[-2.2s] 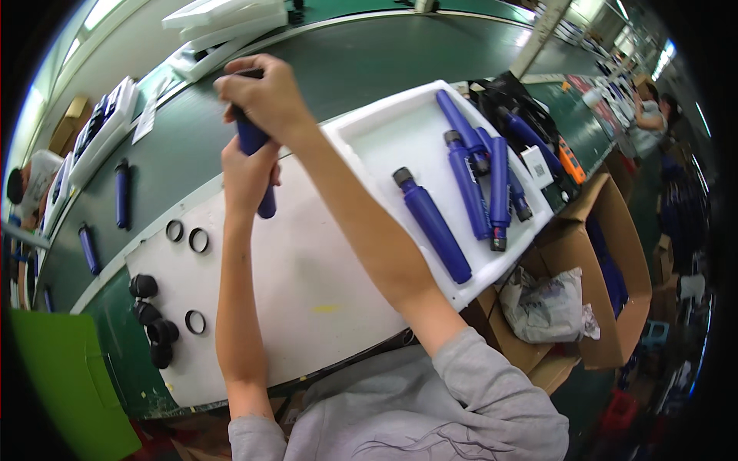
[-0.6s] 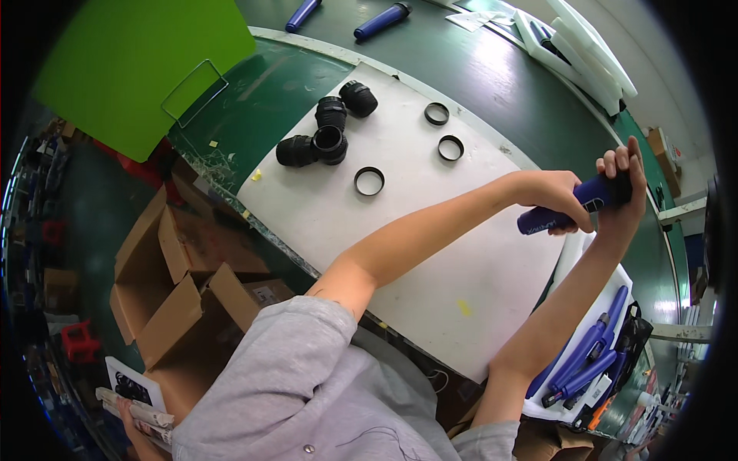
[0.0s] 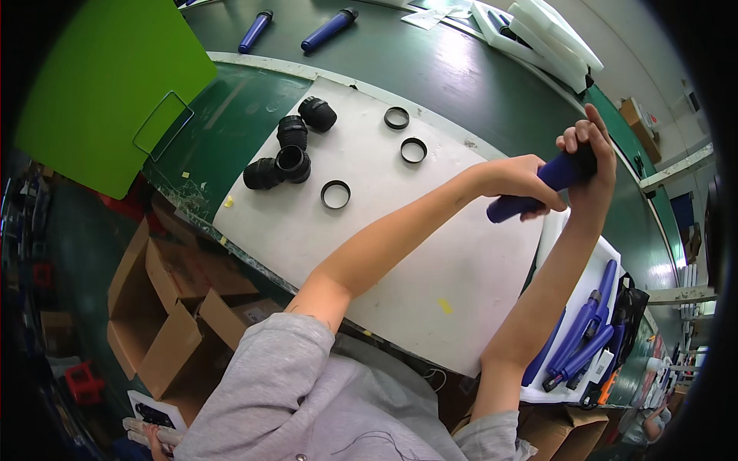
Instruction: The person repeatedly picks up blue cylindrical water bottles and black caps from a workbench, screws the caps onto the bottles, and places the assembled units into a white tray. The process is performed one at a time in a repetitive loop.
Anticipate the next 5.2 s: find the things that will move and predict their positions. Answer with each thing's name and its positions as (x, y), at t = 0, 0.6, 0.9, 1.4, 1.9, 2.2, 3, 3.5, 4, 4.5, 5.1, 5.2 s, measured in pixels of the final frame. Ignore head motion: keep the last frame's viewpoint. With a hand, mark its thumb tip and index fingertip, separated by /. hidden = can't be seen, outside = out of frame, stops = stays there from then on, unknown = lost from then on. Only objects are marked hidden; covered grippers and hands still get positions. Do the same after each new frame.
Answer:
blue microphone with black head: (547, 181) (580, 166) (543, 117) (589, 170) (589, 170) (583, 161) (545, 103) stops
blue microphone body: (542, 352) (542, 352) (542, 352) (542, 352) (549, 345) (633, 252) (536, 169) (507, 133) (521, 153) (511, 163) (510, 169) (506, 169)
black plastic ring: (413, 150) (413, 150) (413, 150) (413, 150) (413, 150) (413, 150) (413, 150) (413, 150) (429, 122) (540, 129) (537, 141) (535, 140)
left hand: (557, 208)/(544, 201) (568, 165)/(556, 161) (508, 99)/(509, 116) (565, 245)/(576, 222) (536, 324)/(555, 327) (611, 280)/(612, 251) (517, 164)/(537, 164) (515, 140)/(509, 150) (515, 122)/(535, 163) (508, 111)/(541, 173) (521, 129)/(535, 152) (524, 133)/(536, 153)
right hand: (593, 130)/(579, 104) (602, 117)/(584, 110) (500, 134)/(507, 141) (531, 152)/(548, 154) (526, 145)/(546, 148) (537, 147)/(555, 146) (568, 141)/(555, 135) (435, 118)/(450, 98) (419, 124)/(429, 104) (535, 127)/(552, 107) (349, 163)/(347, 118) (310, 191)/(298, 150)

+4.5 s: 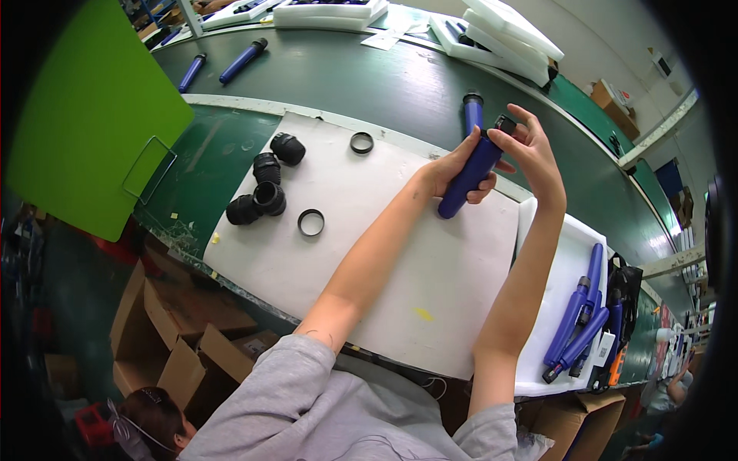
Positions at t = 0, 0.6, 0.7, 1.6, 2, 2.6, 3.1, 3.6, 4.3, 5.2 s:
blue microphone body: (474, 169) (475, 174) (472, 175) (474, 146) (500, 136) (527, 142) (531, 144) (542, 147) (531, 148) (504, 148)
black plastic ring: (500, 130) (501, 142) (499, 142) (491, 113) (509, 97) (548, 107) (547, 110) (568, 105) (554, 105) (517, 109)
black mesh microphone cap: (270, 198) (270, 198) (270, 198) (546, 133) (505, 184) (525, 186) (527, 188) (540, 190) (532, 190) (574, 158)
left hand: (467, 119)/(510, 173) (483, 134)/(501, 154) (486, 137)/(503, 155) (500, 117)/(493, 111) (521, 97)/(511, 95) (527, 96)/(529, 90) (520, 96)/(519, 96) (523, 98)/(525, 107) (499, 125)/(487, 149) (536, 135)/(515, 122)
right hand: (494, 130)/(512, 107) (319, 192)/(311, 152) (288, 221)/(272, 185) (565, 115)/(536, 101) (483, 166)/(480, 165) (506, 166)/(496, 158) (509, 171)/(499, 162) (528, 168)/(512, 152) (516, 171)/(504, 159) (596, 134)/(564, 135)

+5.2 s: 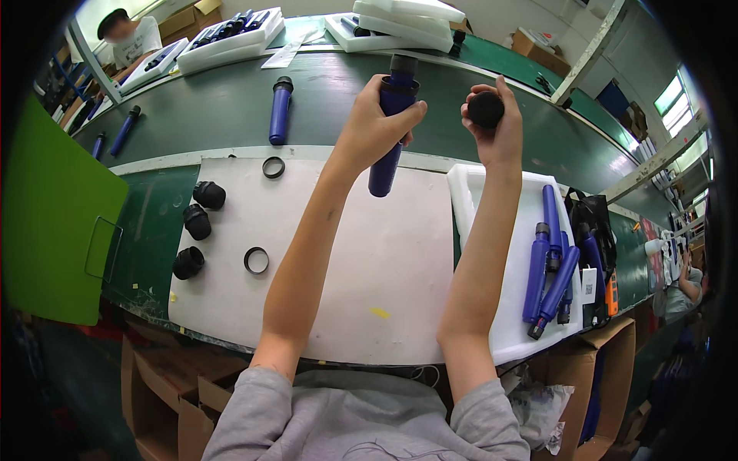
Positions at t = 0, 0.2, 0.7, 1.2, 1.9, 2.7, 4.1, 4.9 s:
blue microphone body: (392, 129) (399, 137) (406, 145) (410, 141) (413, 146) (414, 147) (418, 148) (421, 150)
black plastic ring: (400, 84) (408, 95) (417, 111) hidden hidden hidden hidden hidden
black mesh microphone cap: (485, 111) (492, 111) (483, 87) (428, 100) (428, 106) (430, 110) (435, 111) (438, 115)
left hand: (429, 103)/(409, 97) (432, 94)/(416, 108) (437, 114)/(420, 125) (436, 125)/(421, 124) (441, 133)/(423, 124) (442, 132)/(424, 124) (449, 136)/(424, 123) (451, 140)/(427, 126)
right hand: (503, 78)/(470, 92) (522, 86)/(483, 89) (506, 68)/(473, 71) (445, 77)/(425, 89) (428, 89)/(431, 98) (429, 105)/(431, 85) (433, 106)/(443, 89) (418, 115)/(447, 100)

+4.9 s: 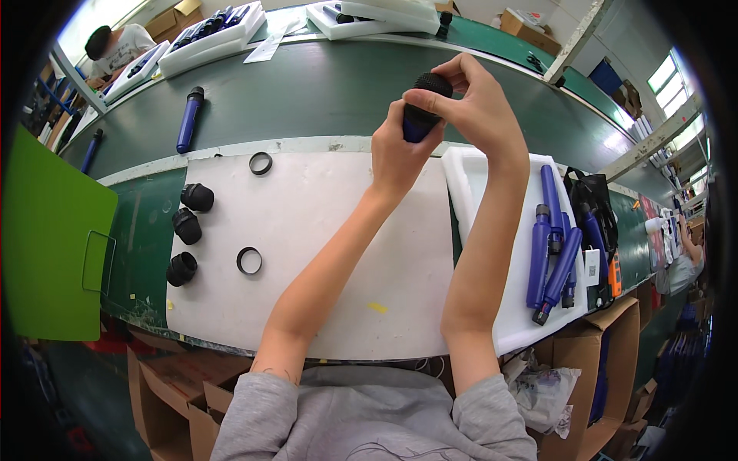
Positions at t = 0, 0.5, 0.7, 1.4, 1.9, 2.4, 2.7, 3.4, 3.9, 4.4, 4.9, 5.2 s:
blue microphone body: (412, 135) (413, 135) (413, 136) (413, 132) (416, 136) (414, 133) (416, 135) (408, 131) (406, 131) (408, 131) (411, 129) (414, 154)
black mesh microphone cap: (428, 97) (430, 97) (429, 97) (426, 94) (434, 99) (430, 96) (432, 96) (425, 91) (420, 90) (423, 90) (432, 95) (454, 114)
left hand: (443, 122)/(417, 109) (443, 124)/(416, 108) (443, 124)/(416, 107) (443, 122)/(413, 106) (447, 126)/(418, 107) (440, 120)/(415, 103) (441, 120)/(417, 108) (436, 117)/(413, 107) (435, 118)/(409, 104) (434, 116)/(411, 104) (443, 122)/(422, 112) (444, 163)/(439, 160)
right hand: (406, 98)/(436, 80) (409, 95)/(438, 80) (405, 96)/(440, 83) (401, 92)/(436, 78) (408, 93)/(450, 82) (421, 89)/(434, 69) (415, 94)/(438, 74) (414, 93)/(425, 69) (404, 91)/(422, 70) (416, 91)/(422, 70) (421, 74)/(420, 57) (450, 79)/(427, 58)

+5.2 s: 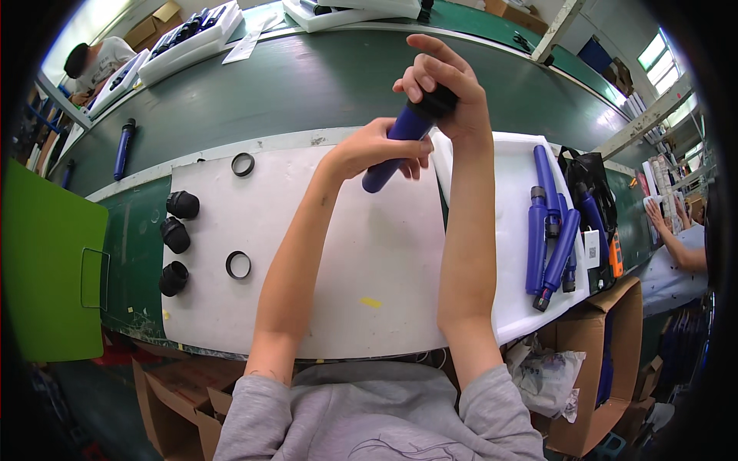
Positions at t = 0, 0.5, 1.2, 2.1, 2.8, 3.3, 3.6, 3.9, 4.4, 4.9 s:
blue microphone body: (398, 143) (403, 123) (410, 117) (430, 149) (425, 145) (404, 116) (353, 100) (336, 89) (398, 74) (385, 90)
black mesh microphone cap: (437, 98) (426, 82) (441, 79) (481, 100) (475, 99) (440, 59) (329, 46) (278, 72) (388, 41) (390, 60)
left hand: (431, 150)/(426, 146) (430, 130)/(414, 130) (435, 131)/(418, 131) (452, 177)/(441, 166) (453, 167)/(440, 159) (439, 118)/(420, 123) (365, 82)/(367, 90) (327, 74)/(344, 85) (385, 88)/(382, 86) (535, 230)/(519, 208)
right hand: (429, 61)/(404, 41) (411, 44)/(416, 35) (433, 33)/(432, 20) (479, 57)/outside (467, 50)/(440, 5) (435, 26)/(441, 18) (373, 84)/(395, 85) (354, 106)/(374, 118) (390, 92)/(405, 99) (387, 110)/(400, 106)

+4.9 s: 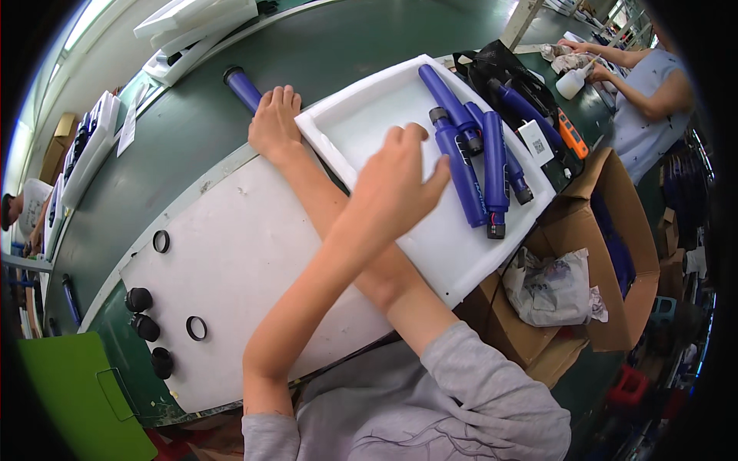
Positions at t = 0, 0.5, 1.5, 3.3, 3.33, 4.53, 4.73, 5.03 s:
blue microphone body: (253, 99) (259, 91) (177, 147) (154, 174) stops
blue microphone body: (460, 168) (460, 171) (223, 274) (207, 260) (214, 272) (270, 328) (266, 333) (263, 333)
black plastic ring: (196, 328) (196, 328) (196, 328) (215, 243) (216, 244) (291, 276) (289, 280) (286, 286)
black mesh microphone cap: (233, 75) (240, 70) (169, 124) (143, 146) stops
black mesh microphone cap: (163, 363) (163, 363) (163, 363) (163, 363) (163, 363) (272, 264) (269, 269) (269, 272)
left hand: (444, 160)/(418, 144) (454, 159)/(423, 164) (219, 255)/(239, 238) (185, 263)/(235, 247) (187, 262)/(233, 242) (252, 274)/(303, 283) (257, 281)/(298, 291) (258, 285)/(295, 293)
right hand: (262, 117)/(272, 107) (245, 119)/(255, 105) (185, 150)/(174, 137) (179, 351)/(142, 341) (186, 366)/(147, 357) (271, 270)/(264, 236) (271, 281)/(260, 251) (280, 282)/(261, 253)

